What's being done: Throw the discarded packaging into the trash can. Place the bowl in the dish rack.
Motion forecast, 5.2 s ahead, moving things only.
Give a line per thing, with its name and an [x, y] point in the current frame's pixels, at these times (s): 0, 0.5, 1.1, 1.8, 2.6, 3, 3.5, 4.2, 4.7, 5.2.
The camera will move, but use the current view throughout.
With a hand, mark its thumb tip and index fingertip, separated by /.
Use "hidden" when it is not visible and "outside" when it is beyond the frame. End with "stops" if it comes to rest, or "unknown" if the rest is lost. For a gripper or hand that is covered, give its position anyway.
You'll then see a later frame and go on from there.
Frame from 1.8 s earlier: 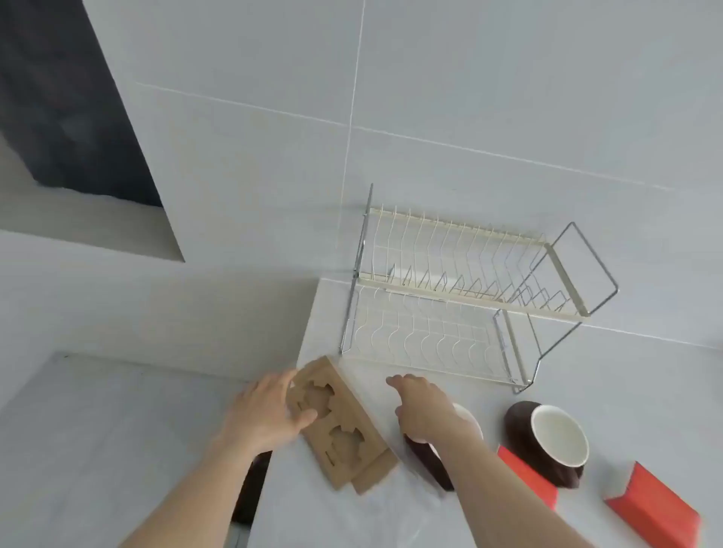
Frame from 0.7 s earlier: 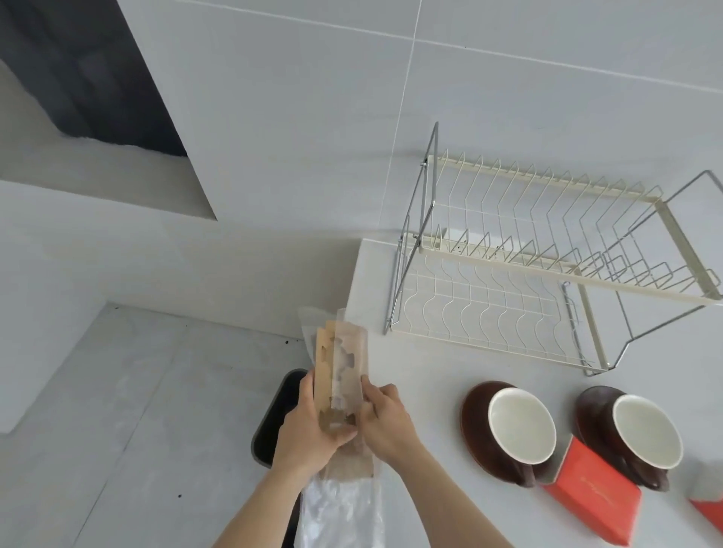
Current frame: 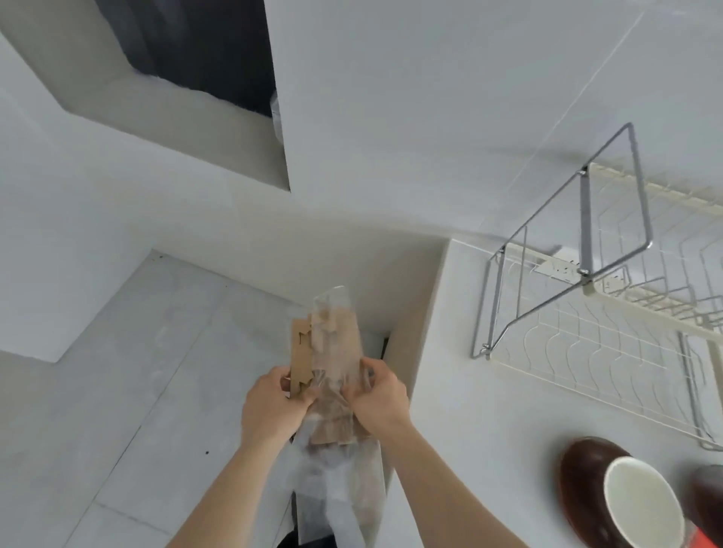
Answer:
cardboard and clear plastic packaging: [328, 390] [321, 412] [317, 391] [317, 387] hidden hidden hidden hidden hidden hidden
brown cup with saucer: [627, 501] [627, 501] [627, 501] [627, 501] [627, 501] [627, 501] [618, 503] [657, 423] [609, 333] [582, 295]
left hand: [318, 385]/[304, 375] [311, 422]/[309, 416] [311, 406]/[309, 409] [308, 377]/[298, 358] [560, 452]/[533, 396] [649, 505]/[594, 446] [618, 497]/[561, 459] [661, 412]/[630, 420] [601, 311]/[571, 318] [556, 279]/[556, 284]
right hand: [341, 383]/[357, 359] [339, 412]/[341, 409] [334, 391]/[346, 382] [338, 378]/[352, 354] [625, 491]/[632, 446] [703, 529]/[710, 492] [678, 526]/[666, 518] [711, 437]/[687, 429] [642, 339]/[651, 357] [610, 299]/[625, 318]

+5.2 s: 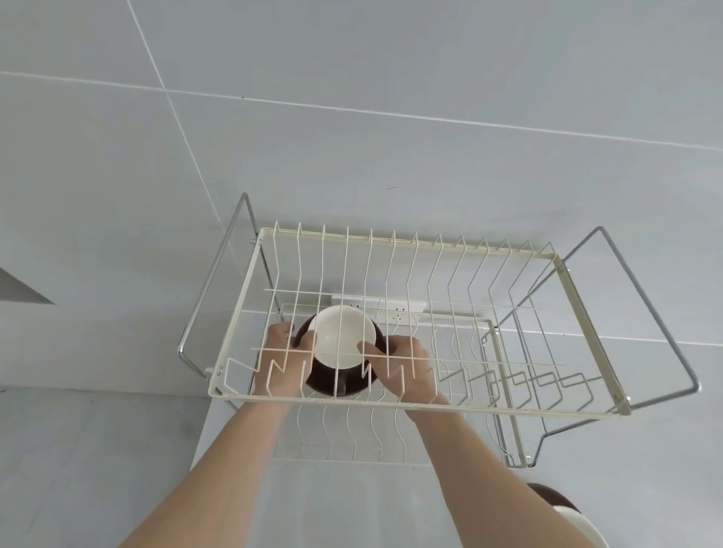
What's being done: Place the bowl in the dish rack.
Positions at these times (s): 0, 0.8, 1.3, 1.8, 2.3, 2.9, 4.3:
brown cup with saucer: [568, 519] [568, 519] [568, 519] [568, 519] [568, 519] [568, 519] [539, 543]
left hand: [315, 337]/[305, 346] [315, 336]/[314, 291] unknown
right hand: [364, 345]/[376, 364] [358, 333]/[400, 311] unknown

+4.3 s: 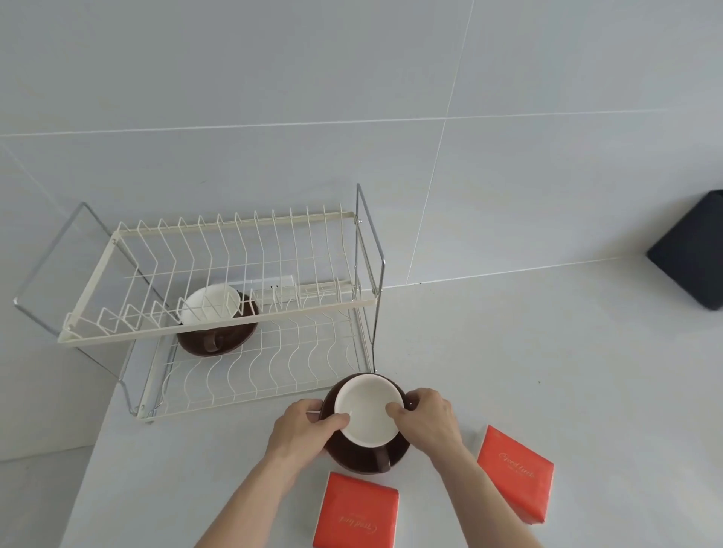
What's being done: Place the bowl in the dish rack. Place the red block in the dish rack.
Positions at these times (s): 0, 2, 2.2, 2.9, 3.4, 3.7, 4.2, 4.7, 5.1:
brown cup with saucer: [367, 420] [302, 306] stops
left hand: [347, 420]/[332, 409] [282, 299]/[268, 295] [282, 294]/[268, 277] [283, 302]/[275, 259] [290, 294]/[268, 267] [277, 312]/[254, 284] [297, 395]/[272, 347] [386, 500]/[379, 425] outside/[400, 470]
right hand: [392, 407]/[398, 414] [312, 299]/[329, 311] [314, 296]/[334, 281] [311, 303]/[332, 264] [307, 291]/[321, 263] [296, 321]/[318, 285] [321, 401]/[340, 356] [455, 457]/[492, 411] [470, 484]/[508, 426]

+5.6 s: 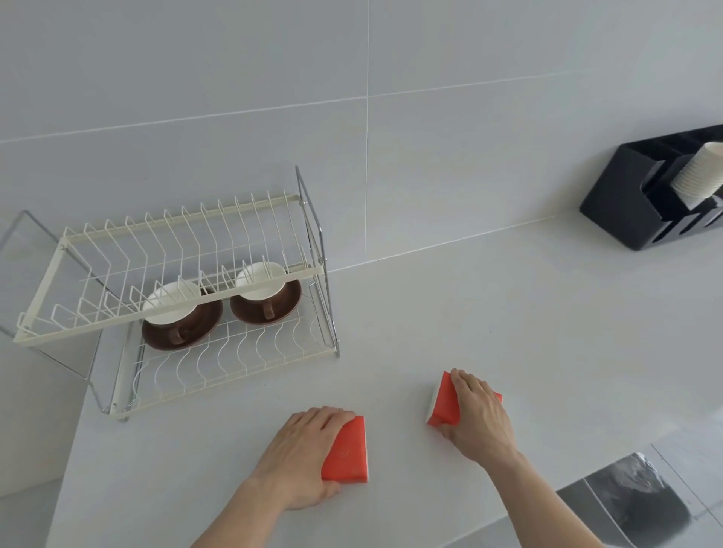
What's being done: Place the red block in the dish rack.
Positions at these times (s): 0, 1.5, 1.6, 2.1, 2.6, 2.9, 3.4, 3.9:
red box: [338, 449] [156, 205] [165, 225] [194, 270] [192, 279] stops
red box: [462, 406] [234, 183] [236, 203] [243, 245] stops
left hand: [345, 482]/[358, 408] [106, 212]/[93, 140] [115, 230]/[104, 161] [152, 272]/[148, 210] [150, 272]/[139, 224] [150, 266]/[141, 229] [148, 265]/[140, 229] [146, 269]/[137, 234]
right hand: [432, 421]/[456, 367] [209, 205]/[207, 143] [211, 221]/[208, 162] [223, 262]/[213, 206] [233, 255]/[223, 221] stops

